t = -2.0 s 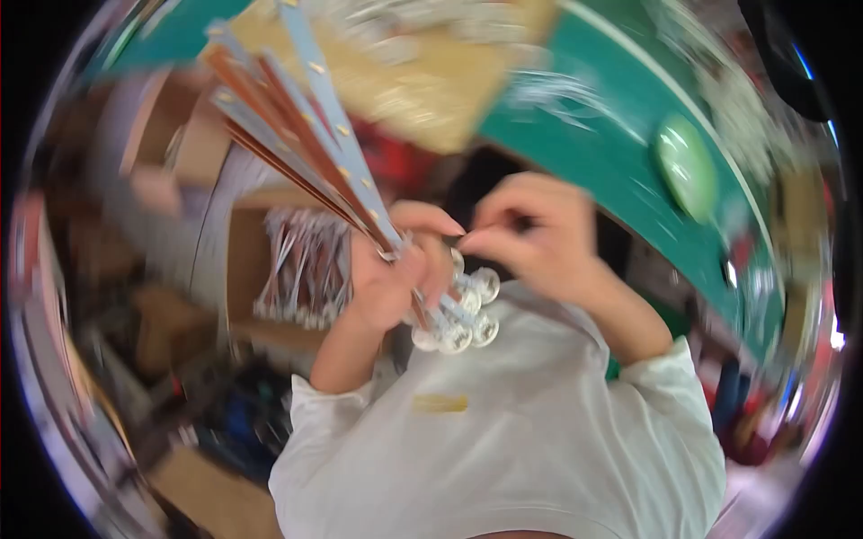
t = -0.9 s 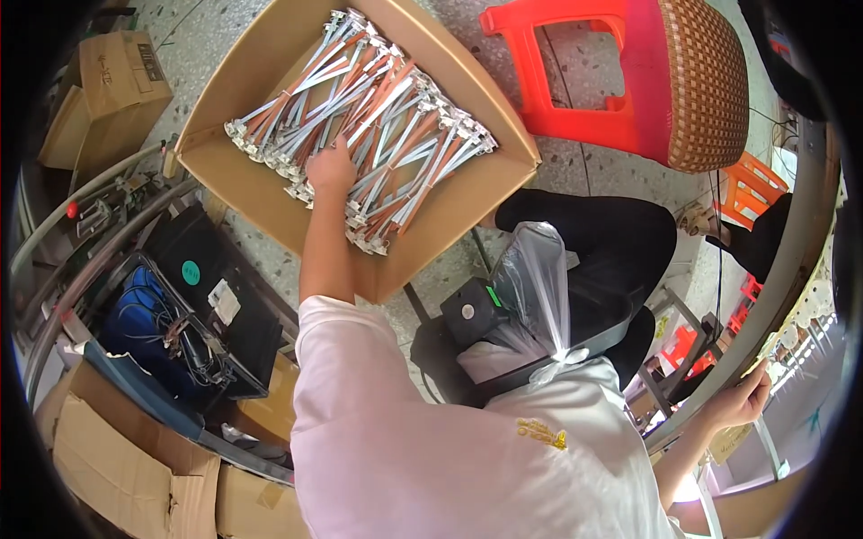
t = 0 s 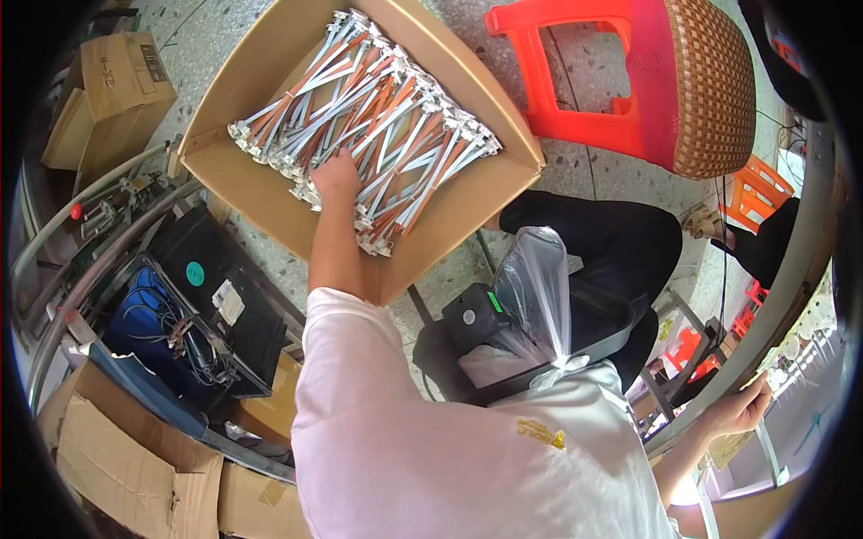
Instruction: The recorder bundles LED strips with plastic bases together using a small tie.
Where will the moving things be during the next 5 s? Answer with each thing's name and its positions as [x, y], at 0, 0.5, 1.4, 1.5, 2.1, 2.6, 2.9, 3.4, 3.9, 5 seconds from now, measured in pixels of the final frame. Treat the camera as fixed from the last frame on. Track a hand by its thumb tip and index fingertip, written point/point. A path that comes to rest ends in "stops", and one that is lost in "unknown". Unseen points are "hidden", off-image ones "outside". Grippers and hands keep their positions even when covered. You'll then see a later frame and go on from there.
tied bundle of LED strips with white bases: [361, 137] [327, 137] [355, 119] [359, 122] [393, 143] [378, 142] [373, 140] [362, 144] stops
left hand: [349, 176]/[341, 161] [323, 192]/[309, 175] [364, 155]/[358, 149] [369, 159]/[361, 153] [390, 170]/[376, 147] [374, 169]/[365, 158] [376, 174]/[363, 167] [350, 173]/[332, 153] [398, 183]/[396, 171] [385, 164]/[397, 155]
right hand: [765, 376]/[750, 380] [766, 379]/[755, 377] [765, 396]/[767, 386] [764, 395]/[767, 385] [768, 390]/[766, 382] [770, 386]/[769, 378] [768, 385]/[765, 378] [769, 387]/[764, 380] [767, 389]/[762, 383] [761, 383]/[756, 381]

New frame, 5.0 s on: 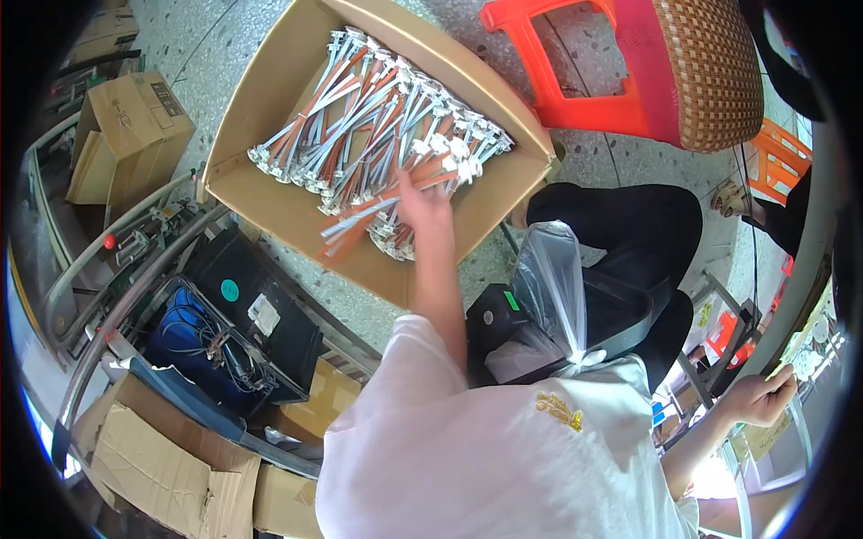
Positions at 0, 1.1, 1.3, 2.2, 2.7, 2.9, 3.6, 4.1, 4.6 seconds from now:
tied bundle of orange and white LED strips: [405, 193] [416, 170] [416, 170] [413, 170] [413, 170] [413, 170] [413, 170] hidden hidden
left hand: [397, 172]/[408, 162] [441, 135]/[433, 117] [449, 141]/[423, 110] [377, 138]/[356, 126] [403, 158]/[381, 121] [388, 155]/[376, 122] [395, 159]/[379, 128] [332, 157]/[312, 142] unknown
right hand: [791, 368]/[785, 366] [787, 386]/[783, 379] [786, 384]/[781, 379] [786, 397]/[787, 386] [785, 405]/[798, 400] [783, 410]/[797, 404] [783, 390]/[784, 383] [768, 358]/[763, 360] [710, 444]/[709, 449]

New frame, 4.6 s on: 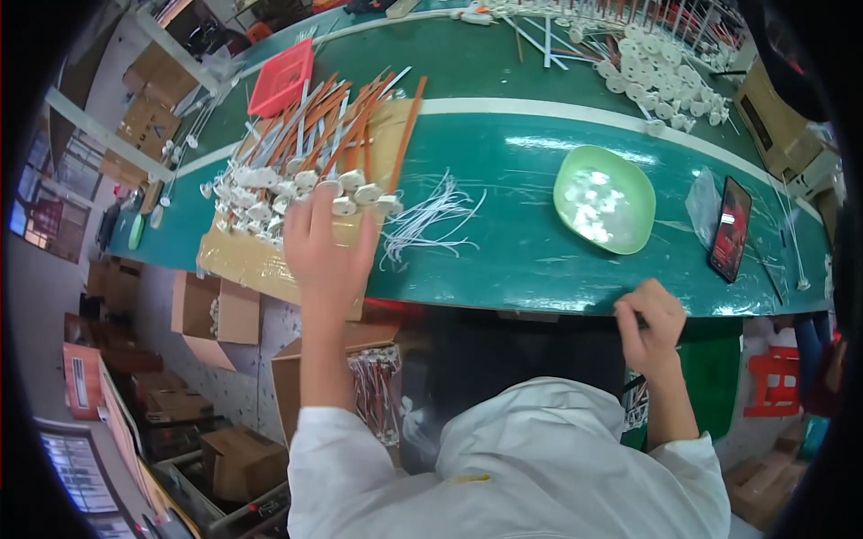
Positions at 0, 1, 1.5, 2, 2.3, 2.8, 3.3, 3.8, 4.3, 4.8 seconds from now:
bunch of LED strips with round plastic bases: [303, 155] [311, 124] [294, 97] [279, 27] [343, 52] [460, 41] [486, 45] [487, 60] [501, 63] [518, 65]
left hand: [364, 214]/[334, 187] [337, 124]/[322, 122] [319, 79]/[312, 90] outside outside [487, 9]/[497, 6] [515, 17]/[515, 15] [504, 12]/[509, 26] [518, 15]/[515, 27] [532, 24]/[512, 40]
right hand: [620, 306]/[625, 308] [622, 287]/[628, 287] [620, 281]/[626, 278] [627, 279]/[632, 278] [580, 139]/[587, 109] [497, 56]/[491, 48] [571, 104]/[570, 85] [536, 119]/[533, 108] [545, 123]/[544, 104] [543, 113]/[546, 98]

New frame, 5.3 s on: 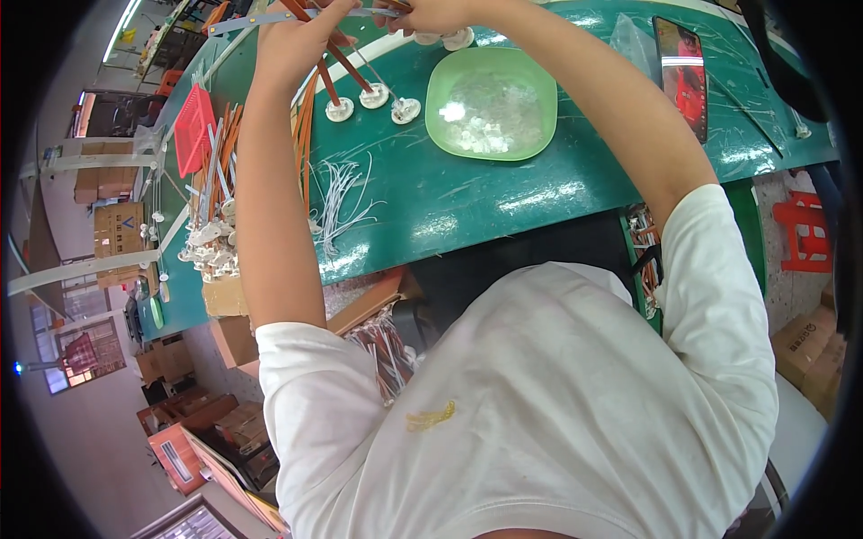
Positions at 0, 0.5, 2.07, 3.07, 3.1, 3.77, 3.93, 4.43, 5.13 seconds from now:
bunch of LED strips with round plastic bases: [364, 16] outside [381, 3] [359, 16] [363, 16] [315, 3] outside outside outside
small handful of LED strips with bases: [302, 148] hidden [294, 149] [192, 104] [199, 89] hidden hidden hidden hidden
left hand: outside/[335, 14] outside [303, 162]/[284, 166] [227, 90]/[234, 87] [220, 74]/[228, 69] outside outside outside outside
right hand: [391, 23]/[391, 22] [390, 54]/[370, 9] [347, 2]/[359, 9] [340, 54]/[349, 24] [339, 62]/[347, 26] [244, 26]/outside outside outside outside

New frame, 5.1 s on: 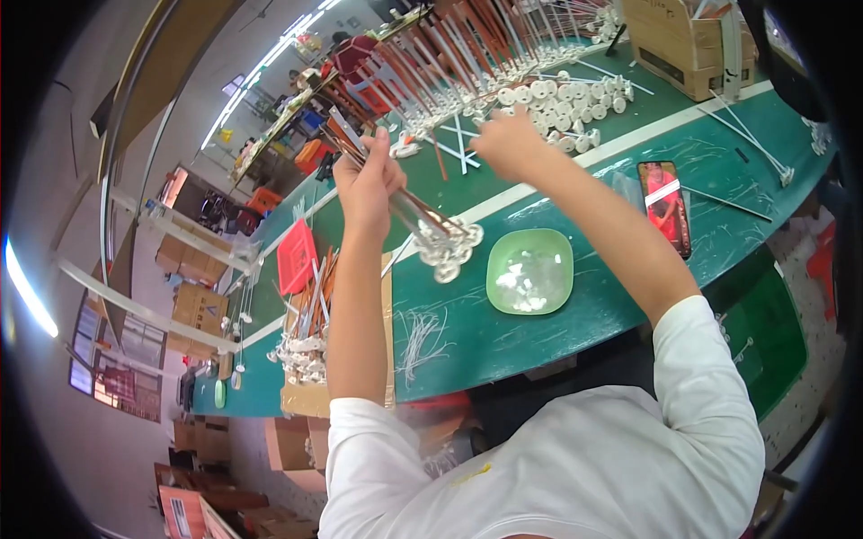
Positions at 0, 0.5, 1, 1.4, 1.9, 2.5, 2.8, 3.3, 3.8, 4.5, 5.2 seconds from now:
bunch of LED strips with round plastic bases: [384, 186] [441, 198] [402, 194] [397, 180] [421, 204] [441, 213] [443, 216] [456, 208] [461, 133] [339, 346] [355, 404]
left hand: [377, 131]/[380, 158] [508, 193]/[506, 181] [450, 144]/[442, 145] [393, 107]/[389, 85] [489, 216]/[506, 175] [501, 207]/[517, 197] [497, 191]/[506, 186] [135, 147]/[161, 107] [396, 234]/[376, 209] [390, 368]/[378, 346] [367, 420]/[386, 409]
right hand: [493, 161]/[483, 151] [446, 201]/[429, 177] [510, 234]/[512, 222] [394, 225]/[399, 204] [400, 202]/[397, 186] [414, 221]/[403, 199] [416, 211]/[399, 181] [458, 204]/[459, 198] [431, 135]/[453, 131] [337, 355]/[354, 343] [345, 414]/[365, 397]

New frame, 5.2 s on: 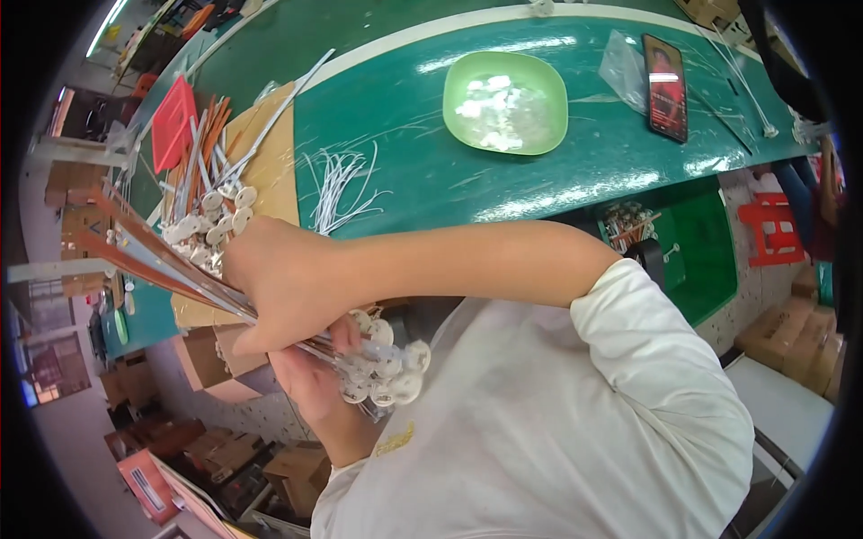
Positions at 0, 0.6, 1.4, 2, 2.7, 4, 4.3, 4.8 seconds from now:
bunch of LED strips with round plastic bases: [256, 317] [295, 321] [313, 294] [477, 176] [565, 183] [514, 180] [524, 186] [535, 190]
small white twist tie: hidden hidden [372, 150] [500, 159] hidden [541, 189] [539, 207] [545, 211]
left hand: [280, 340]/[303, 313] [296, 336]/[332, 337] [324, 311]/[354, 311] [477, 180]/[504, 159] [557, 219]/[571, 196] [513, 191]/[531, 185] [517, 197]/[536, 188] [527, 196]/[559, 196]
right hand: [246, 338]/[268, 299] [321, 270]/[318, 246] [407, 150]/[403, 145] [545, 156]/[536, 156] [564, 223]/[545, 191] [543, 202]/[559, 199] [550, 214]/[551, 208] [562, 212]/[556, 203]

